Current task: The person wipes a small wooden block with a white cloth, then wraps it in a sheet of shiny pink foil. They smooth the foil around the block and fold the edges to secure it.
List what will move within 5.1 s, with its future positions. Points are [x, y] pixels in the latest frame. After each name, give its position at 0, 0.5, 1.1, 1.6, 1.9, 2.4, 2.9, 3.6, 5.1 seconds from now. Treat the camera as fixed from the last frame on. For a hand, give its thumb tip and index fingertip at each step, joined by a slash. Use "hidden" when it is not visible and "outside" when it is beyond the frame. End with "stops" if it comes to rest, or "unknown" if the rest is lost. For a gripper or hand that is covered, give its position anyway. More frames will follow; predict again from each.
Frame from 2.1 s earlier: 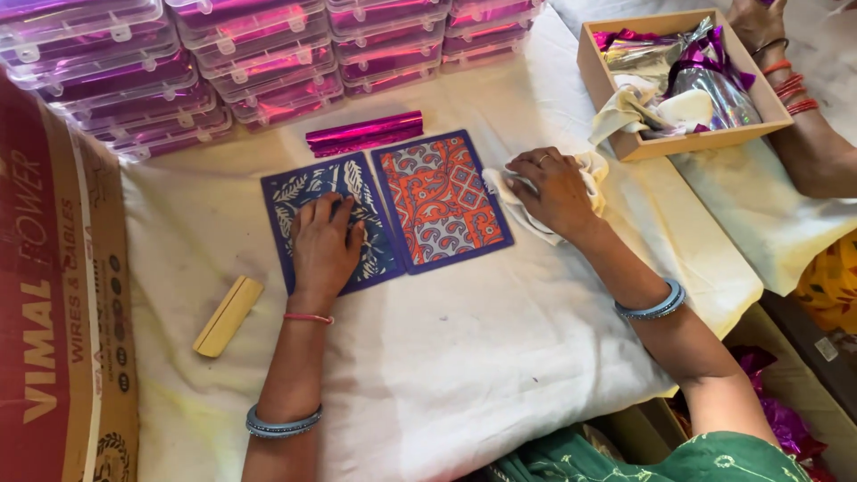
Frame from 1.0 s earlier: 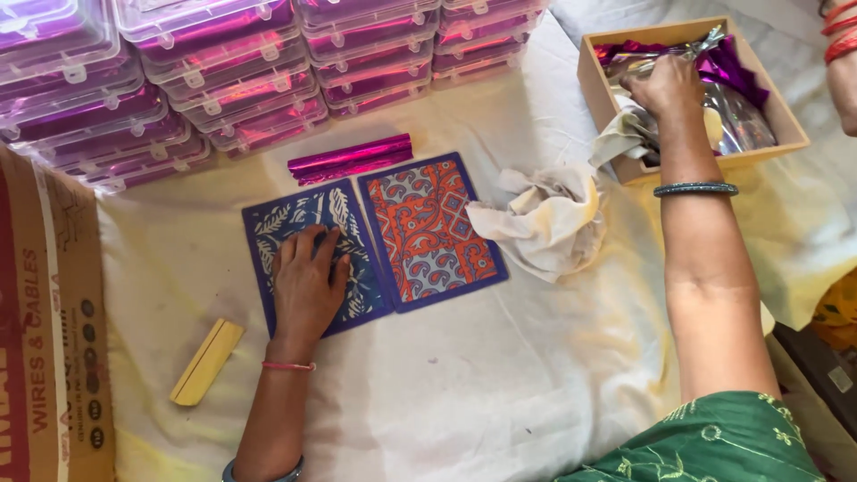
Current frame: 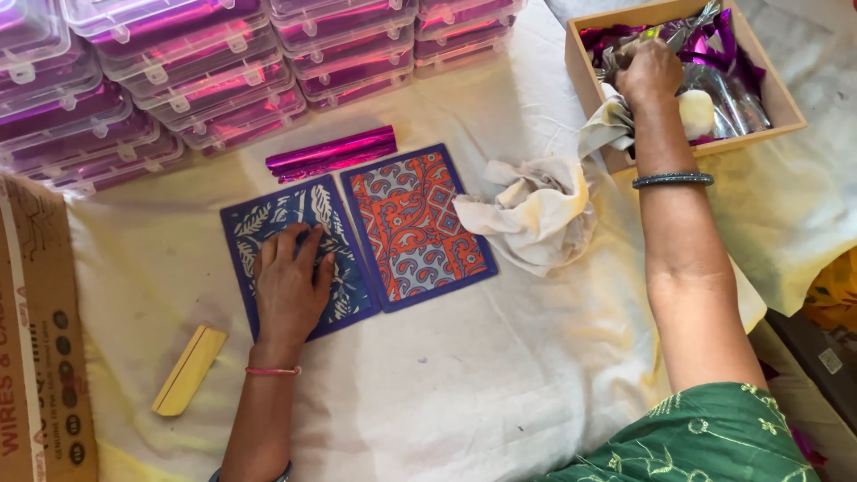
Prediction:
pink and silver foil sheet: [643, 56] [631, 54] [647, 51] [496, 166] [398, 269] [389, 314] [376, 261] [344, 251] [370, 291]
left hand: [329, 256]/[317, 229] [328, 255]/[317, 228] [330, 256]/[318, 229] [331, 253]/[319, 229] [286, 235]/[319, 218] [327, 236]/[323, 209] [391, 287]/[337, 219] [361, 268]/[360, 232] [304, 258]/[292, 239]
right hand: [616, 74]/[629, 54] [653, 50]/[653, 49] outside/[715, 7] [534, 63]/[535, 63] [407, 182]/[409, 190] [406, 207]/[398, 198] [425, 217]/[401, 176] [409, 220]/[400, 195] [400, 255]/[382, 186]

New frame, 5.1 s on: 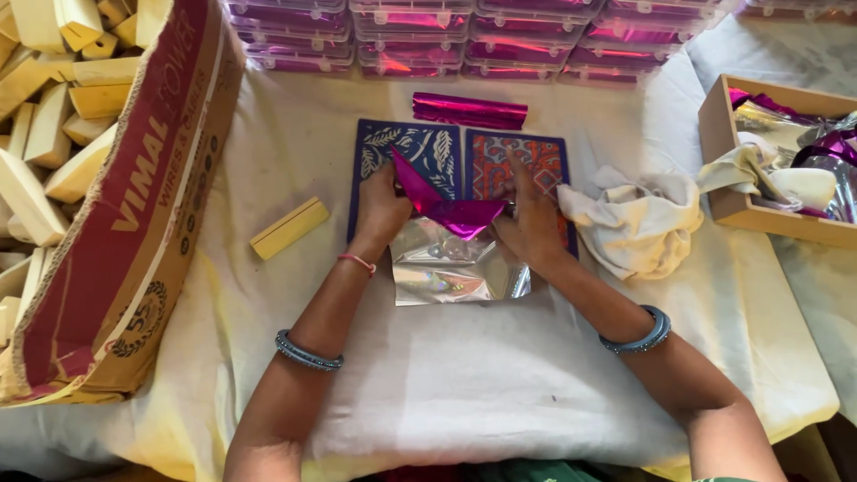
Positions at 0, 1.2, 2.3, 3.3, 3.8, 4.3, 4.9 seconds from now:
pink and silver foil sheet: [458, 241] [461, 213] [456, 192] [449, 208] [469, 184] [451, 204] [463, 212]
small wooden block: [289, 228] [289, 228] [295, 230] [499, 155] [432, 211] [477, 169] [472, 173]
left hand: [414, 192]/[411, 173] [490, 229]/[484, 187] [499, 241]/[490, 197] [509, 243]/[492, 193] [500, 257]/[492, 190] [490, 240]/[489, 207] [448, 182]/[448, 169]
right hand: [496, 220]/[509, 153] [507, 191]/[515, 199] [317, 238]/[289, 210] [498, 176]/[501, 147] [440, 224]/[436, 195] [484, 176]/[489, 158] [482, 181]/[484, 162]

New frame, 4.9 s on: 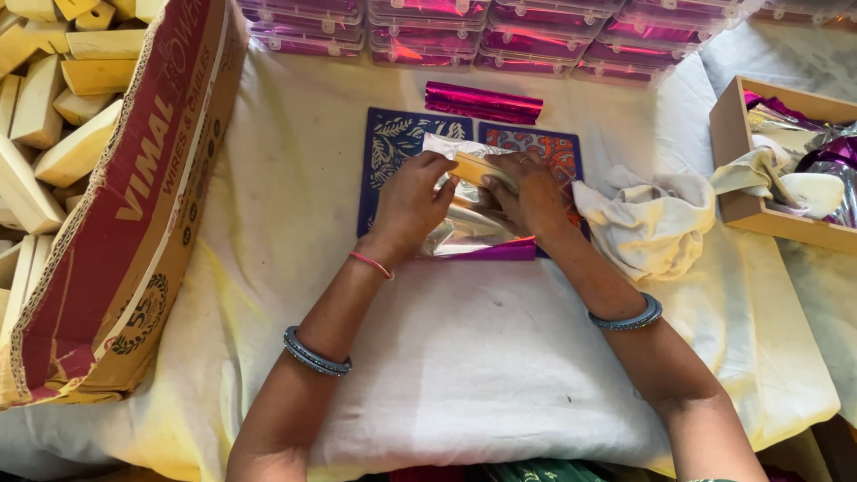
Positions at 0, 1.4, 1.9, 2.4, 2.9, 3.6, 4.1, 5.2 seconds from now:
pink and silver foil sheet: [469, 212] [472, 228] [478, 227] [492, 230] [470, 235] [491, 234] [494, 226] [495, 225]
left hand: [454, 180]/[454, 166] [459, 193]/[453, 155] [457, 186]/[456, 162] [461, 188]/[452, 137] [450, 177]/[453, 132] [447, 177]/[455, 137] [447, 160]/[446, 158] [440, 153]/[443, 148]
right hand: [488, 180]/[490, 160] [484, 186]/[487, 162] [518, 164]/[523, 136] [519, 160]/[522, 154] [517, 175]/[515, 168] [509, 189]/[513, 165] [524, 180]/[529, 159] [515, 190]/[509, 163]

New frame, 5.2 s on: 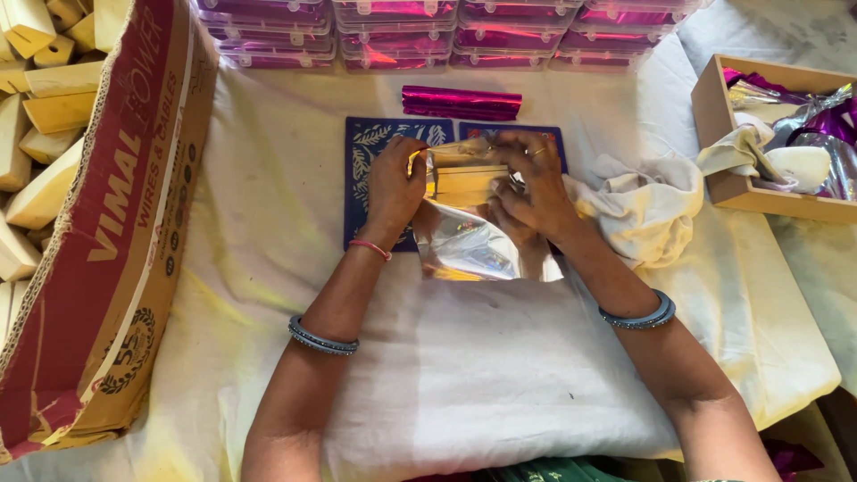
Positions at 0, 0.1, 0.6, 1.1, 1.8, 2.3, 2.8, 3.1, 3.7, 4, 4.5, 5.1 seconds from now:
left hand: [421, 153]/[424, 148] [421, 154]/[424, 148] [420, 164]/[425, 160] [424, 169]/[426, 170] [417, 173]/[416, 166] [453, 182]/[453, 172] stops
right hand: [499, 185]/[491, 158] [502, 178]/[503, 141] [517, 172]/[522, 118] [522, 170]/[519, 164] [517, 186]/[512, 180] [517, 187]/[512, 181] [501, 181]/[510, 169] [497, 182]/[501, 164] [498, 185]/[498, 161] [504, 193]/[500, 165] [491, 188]/[490, 161] [495, 189]/[494, 163]

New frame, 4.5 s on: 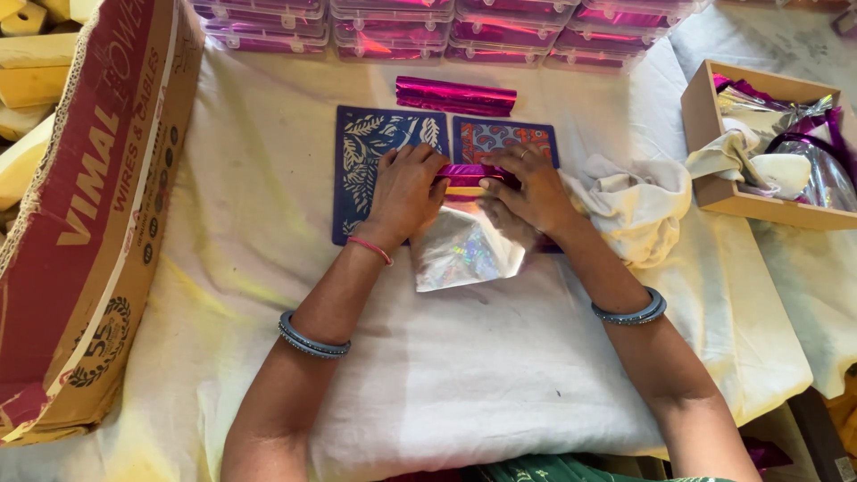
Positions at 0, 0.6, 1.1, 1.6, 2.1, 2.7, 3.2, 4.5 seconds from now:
pink and silver foil sheet: [469, 225] [472, 225] [475, 223] [468, 220] [472, 205] [473, 204] [473, 218] [474, 220]

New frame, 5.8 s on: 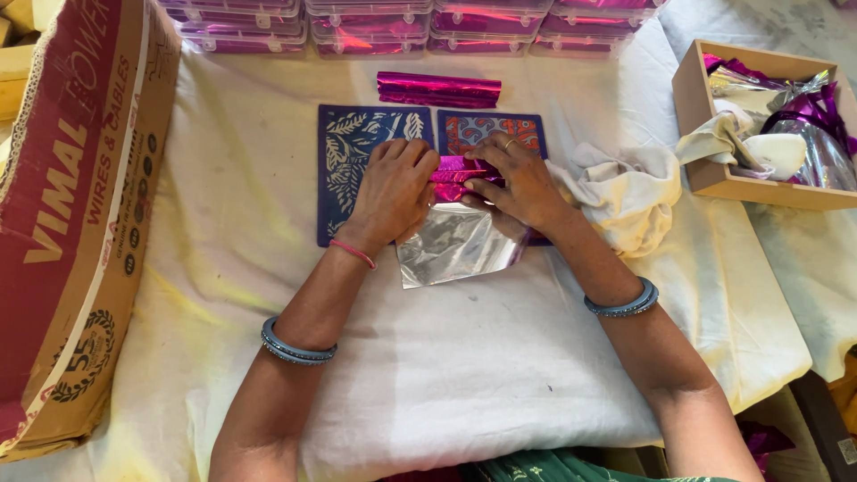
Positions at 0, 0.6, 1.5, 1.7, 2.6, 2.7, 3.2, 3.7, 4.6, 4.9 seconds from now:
pink and silver foil sheet: [458, 217] [463, 216] [458, 207] [454, 196] [456, 194] [457, 194] [441, 194] [440, 192] [455, 181] [468, 179]
left hand: [430, 187]/[435, 164] [429, 190]/[439, 159] [417, 185]/[414, 171] [426, 195]/[419, 178] [471, 255]/[463, 223] [458, 245]/[459, 221] [424, 241]/[428, 236] [417, 234]/[415, 234] [436, 169]/[436, 143] [428, 170]/[430, 149]
right hand: [470, 187]/[469, 154] [471, 190]/[470, 157] [473, 187]/[473, 158] [474, 187]/[474, 161] [473, 178]/[471, 159] [473, 178]/[470, 158] [476, 181]/[471, 167] [477, 192]/[473, 176] [479, 177]/[477, 146] [500, 157]/[501, 127]

